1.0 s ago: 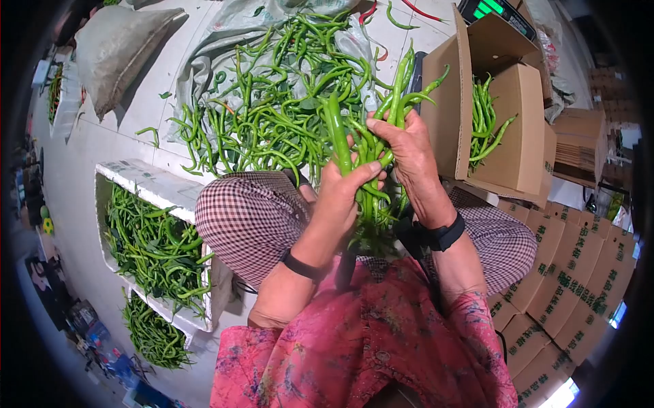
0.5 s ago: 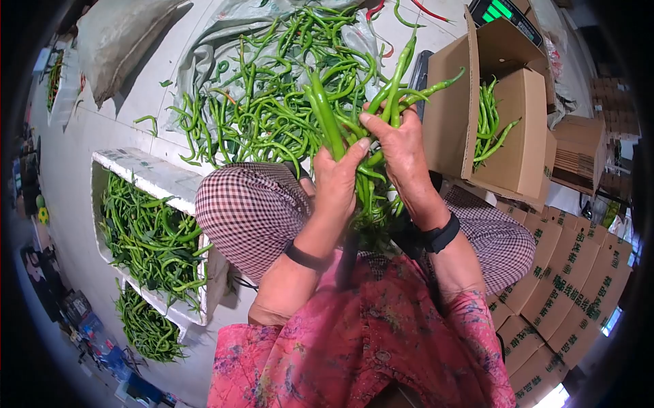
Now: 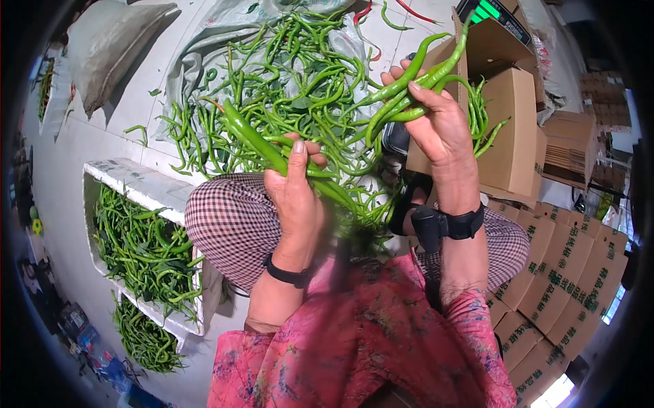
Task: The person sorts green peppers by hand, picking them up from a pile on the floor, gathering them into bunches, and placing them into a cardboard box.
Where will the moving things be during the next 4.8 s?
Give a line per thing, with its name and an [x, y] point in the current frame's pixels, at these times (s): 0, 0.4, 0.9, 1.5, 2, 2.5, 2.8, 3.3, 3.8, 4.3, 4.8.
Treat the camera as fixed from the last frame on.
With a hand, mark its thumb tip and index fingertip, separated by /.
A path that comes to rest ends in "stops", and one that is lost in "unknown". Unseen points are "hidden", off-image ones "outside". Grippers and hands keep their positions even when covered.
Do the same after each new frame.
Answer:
bunch of green peppers: [284, 165] [300, 163] [329, 165] [342, 177] [342, 180] [330, 182] [136, 304] [194, 345] [389, 218] [387, 207] [403, 188]
bunch of green peppers: [414, 90] [426, 97] [408, 111] [411, 133] [411, 155] [433, 169] [467, 156] [409, 205] [456, 185] [489, 183] [573, 163]
left hand: [298, 145]/[295, 139] [315, 146]/[311, 139] [365, 153]/[356, 149] [378, 181]/[380, 161] [375, 175]/[365, 156] [366, 192]/[361, 182] [110, 296]/[111, 268] [170, 330]/[167, 310] [422, 235]/[408, 212] [413, 204]/[408, 191] [416, 177]/[412, 163]
right hand: [414, 83]/[404, 66] [432, 86]/[415, 71] [402, 100]/[394, 93] [403, 145]/[383, 110] [410, 158]/[387, 141] [422, 154]/[407, 138] [467, 142]/[445, 120] [428, 166]/[403, 139] [453, 179]/[439, 154] [484, 177]/[476, 140] [574, 137]/[566, 123]

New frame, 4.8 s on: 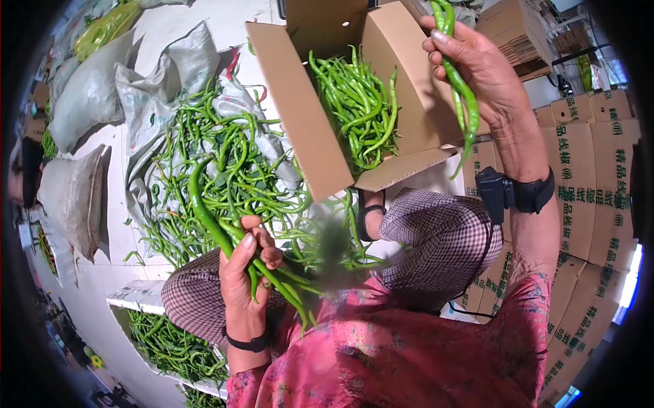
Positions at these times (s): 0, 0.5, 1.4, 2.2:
bunch of green peppers: [243, 250] [288, 180] [257, 189] [266, 191]
bunch of green peppers: [455, 71] [418, 65] [330, 87] [330, 87]
left hand: [247, 236]/[250, 220] [322, 170]/[309, 162] [281, 179]/[271, 178] [288, 177]/[278, 175]
right hand: [438, 34]/[423, 25] [403, 58]/[396, 56] [327, 80]/[307, 69] [354, 95]/[346, 86]

